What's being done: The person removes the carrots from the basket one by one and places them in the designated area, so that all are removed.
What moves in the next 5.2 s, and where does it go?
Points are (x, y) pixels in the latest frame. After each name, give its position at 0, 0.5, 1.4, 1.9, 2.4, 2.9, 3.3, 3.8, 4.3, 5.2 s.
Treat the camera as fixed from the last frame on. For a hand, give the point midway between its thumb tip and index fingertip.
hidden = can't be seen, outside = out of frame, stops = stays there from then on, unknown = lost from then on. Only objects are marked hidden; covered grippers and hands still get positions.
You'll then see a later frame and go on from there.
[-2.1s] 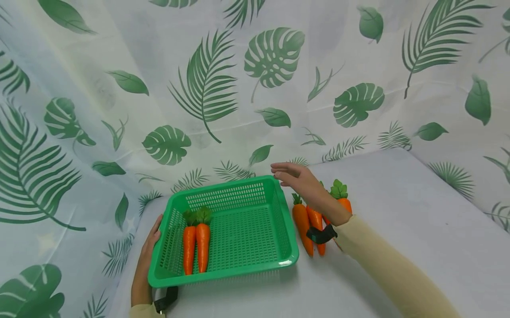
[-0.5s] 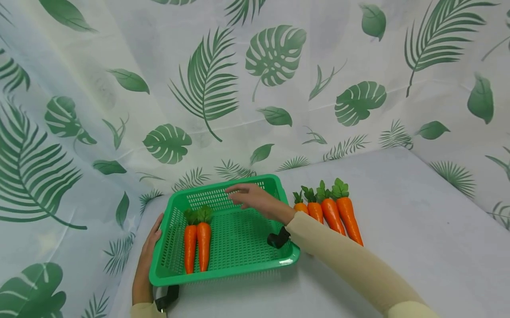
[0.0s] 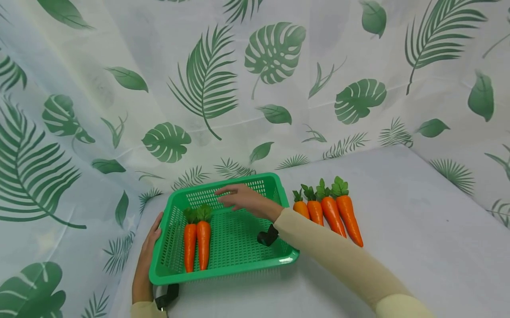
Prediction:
orange toy carrot: (203, 240) (203, 240) (203, 240) (203, 240) (203, 241) (203, 240) (203, 240) (203, 240) (200, 230) (211, 231)
right hand: (225, 196) (217, 212) (213, 220) (209, 223) (206, 224) (205, 224) (206, 224) (207, 222) (204, 212) (213, 211)

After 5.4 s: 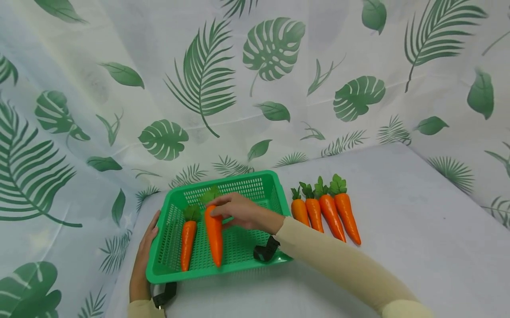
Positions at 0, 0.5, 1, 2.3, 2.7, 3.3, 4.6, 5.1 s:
orange toy carrot: (214, 231) (232, 227) (255, 221) (313, 214) (331, 213) (353, 212) (361, 211) (360, 211)
right hand: (217, 210) (235, 206) (258, 198) (313, 192) (332, 191) (358, 191) stops

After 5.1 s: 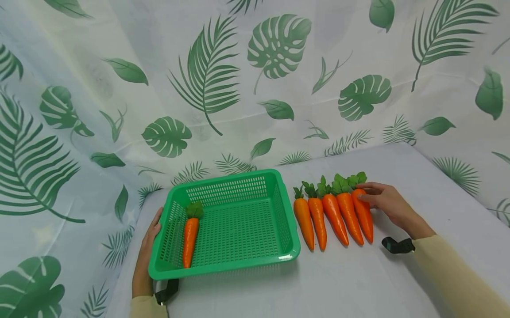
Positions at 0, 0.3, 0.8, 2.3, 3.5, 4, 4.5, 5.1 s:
right hand: (364, 190) (365, 190) (376, 185) (356, 169) (322, 164) (302, 161) (285, 161) (264, 165)

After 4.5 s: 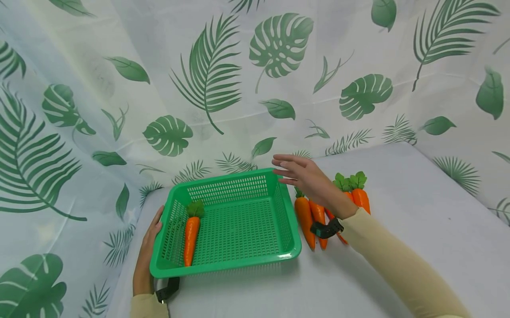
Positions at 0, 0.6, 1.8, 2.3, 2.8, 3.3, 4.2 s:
right hand: (287, 160) (265, 164) (228, 186) (220, 193) (217, 200) (208, 209) (202, 217)

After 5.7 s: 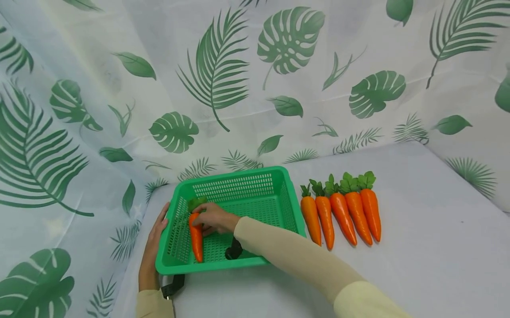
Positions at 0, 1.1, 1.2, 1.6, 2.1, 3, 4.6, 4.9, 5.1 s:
orange toy carrot: (196, 234) (208, 221) (208, 220) (213, 218) (224, 213) (249, 204) (307, 193) (323, 194) (335, 196)
right hand: (201, 219) (212, 205) (212, 204) (218, 202) (227, 196) (251, 185) (311, 174) (327, 174) (337, 172)

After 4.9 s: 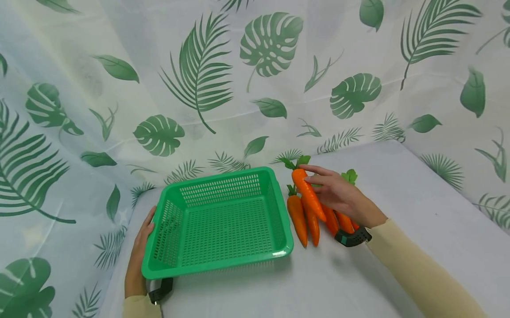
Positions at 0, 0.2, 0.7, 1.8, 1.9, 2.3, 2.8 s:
orange toy carrot: (308, 192) (318, 193) (348, 184) (376, 197) (375, 198) (370, 201) hidden
right hand: (310, 173) (320, 170) (352, 164) (377, 179) (378, 181) (373, 183) unknown

